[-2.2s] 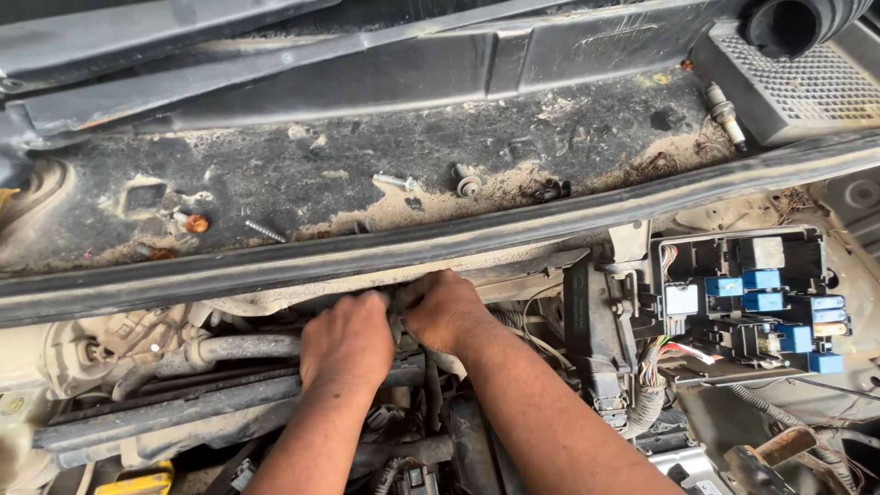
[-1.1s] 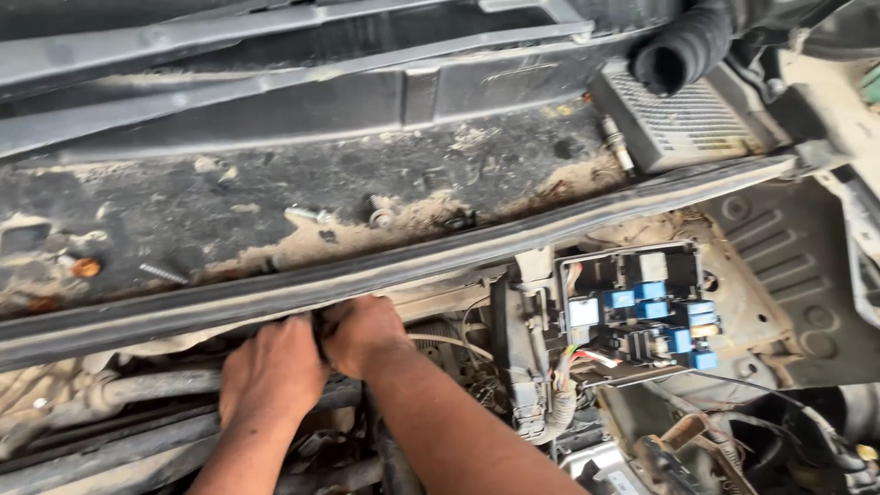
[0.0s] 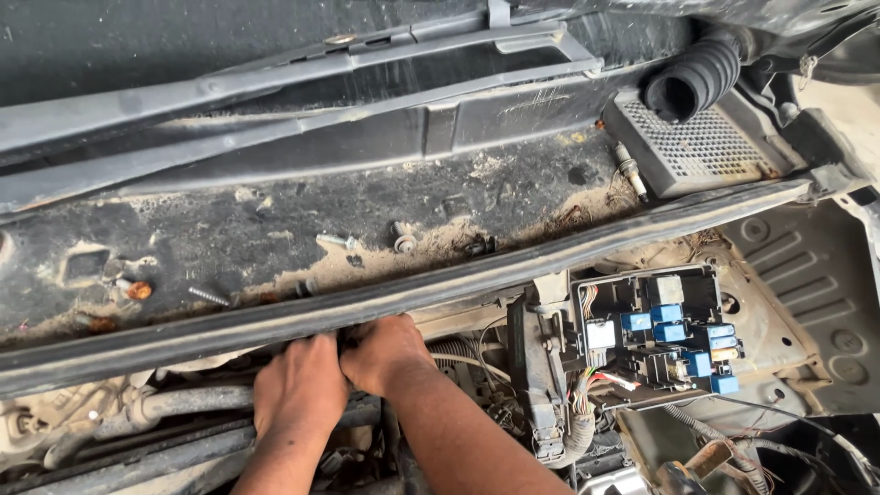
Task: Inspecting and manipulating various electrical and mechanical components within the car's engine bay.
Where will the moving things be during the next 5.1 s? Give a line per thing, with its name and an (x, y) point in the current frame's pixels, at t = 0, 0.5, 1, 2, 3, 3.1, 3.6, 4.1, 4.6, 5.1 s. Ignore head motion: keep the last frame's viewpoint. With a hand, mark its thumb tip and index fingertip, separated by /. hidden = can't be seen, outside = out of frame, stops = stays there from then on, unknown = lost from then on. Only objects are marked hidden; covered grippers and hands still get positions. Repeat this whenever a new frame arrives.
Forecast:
black rubber hose: (352, 337) hidden hidden (344, 342) (346, 345) (346, 348) (335, 350) (362, 403) (357, 412) (347, 419)
left hand: (327, 375)/(324, 365) (332, 366)/(327, 356) (324, 358)/(326, 349) (327, 374)/(327, 363) (330, 381)/(326, 354) (327, 381)/(323, 366) (311, 374)/(322, 350) (312, 370)/(319, 370) (315, 371)/(318, 368) (309, 380)/(315, 379)
right hand: (354, 357)/(348, 342) (348, 349)/(352, 326) (345, 346)/(357, 326) (350, 368)/(353, 339) (355, 375)/(363, 343) (357, 378)/(366, 347) (337, 374)/(356, 345) (347, 375)/(359, 360) (335, 377)/(346, 358) (325, 391)/(337, 356)

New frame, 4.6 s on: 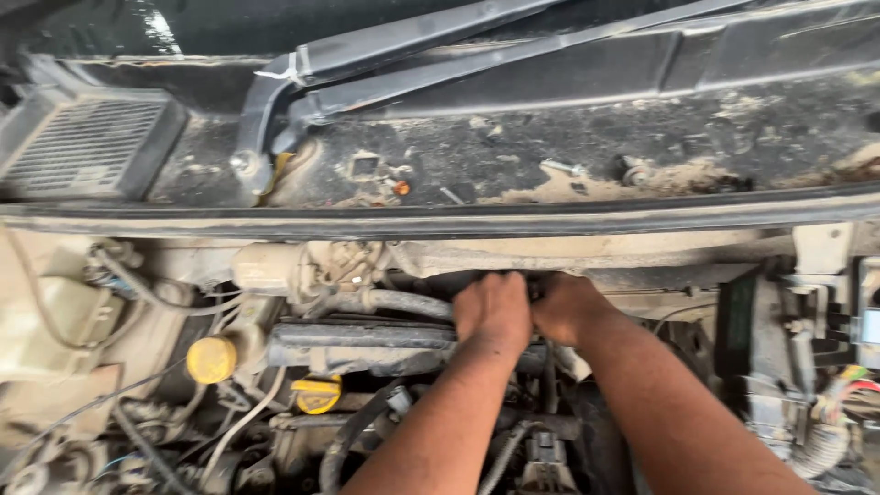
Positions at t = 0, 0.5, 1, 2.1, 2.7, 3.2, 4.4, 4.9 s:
black rubber hose: (546, 344) (535, 348) (524, 346) hidden (532, 348) (533, 369) (507, 376) (507, 376)
left hand: (511, 297)/(513, 296) (505, 304)/(509, 305) (496, 327)/(495, 324) (508, 334)/(510, 317) (508, 350)/(517, 331) outside/(401, 461) (466, 494)/(417, 452) outside/(419, 492)
right hand: (528, 307)/(537, 295) (514, 319)/(526, 293) (522, 322)/(528, 300) (535, 318)/(536, 307) (526, 366)/(548, 340) (534, 369)/(532, 330) outside outside/(245, 483)

